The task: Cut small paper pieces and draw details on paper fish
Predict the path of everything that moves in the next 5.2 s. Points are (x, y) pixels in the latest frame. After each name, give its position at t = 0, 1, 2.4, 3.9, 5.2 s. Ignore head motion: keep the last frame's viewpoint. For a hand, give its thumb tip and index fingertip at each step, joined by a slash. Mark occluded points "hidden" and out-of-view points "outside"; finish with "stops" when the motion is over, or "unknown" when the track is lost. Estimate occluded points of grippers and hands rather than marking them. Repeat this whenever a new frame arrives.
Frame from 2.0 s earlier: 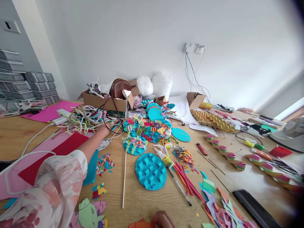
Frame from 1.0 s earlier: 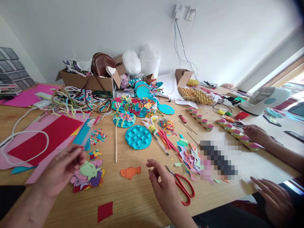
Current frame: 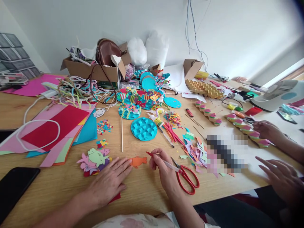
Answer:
red-capped pen: (164, 163) (140, 165) (114, 138) (114, 144) (114, 144)
clear pen with black ends: (168, 139) (168, 139) (167, 137) (161, 166) (155, 169)
left hand: (121, 180)/(135, 168) (134, 176)/(149, 172) (117, 150)/(118, 153) (129, 177)/(137, 165) (135, 173)/(139, 162)
right hand: (154, 155)/(152, 155) (143, 160)/(136, 151) (172, 142)/(171, 146) (153, 161)/(149, 160) (141, 159)/(140, 161)

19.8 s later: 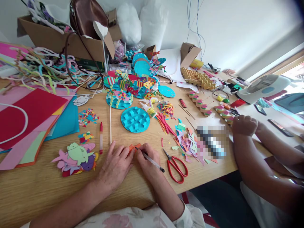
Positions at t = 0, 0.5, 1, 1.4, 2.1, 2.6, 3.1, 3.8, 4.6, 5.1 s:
clear pen with black ends: (151, 160) (150, 158) (145, 163) (144, 162) (144, 163) stops
left hand: (130, 160)/(135, 151) (125, 162)/(130, 156) (123, 163)/(129, 156) (123, 163)/(129, 156) (123, 164)/(129, 156) (124, 164)/(128, 157) (123, 165)/(129, 157) (122, 164)/(128, 156) stops
right hand: (139, 150)/(138, 153) (137, 150)/(137, 153) (133, 154)/(131, 156) (131, 155)/(129, 156) (133, 154)/(131, 157) (132, 156)/(130, 158) stops

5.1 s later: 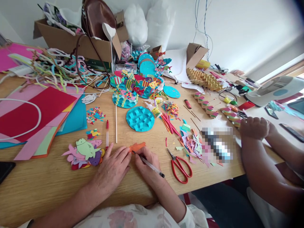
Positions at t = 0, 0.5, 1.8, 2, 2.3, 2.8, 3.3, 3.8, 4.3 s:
right hand: (137, 155)/(135, 157) (139, 157)/(137, 159) (138, 157)/(136, 160) (139, 158)/(138, 160) (139, 159)/(138, 161) (140, 157)/(139, 159) stops

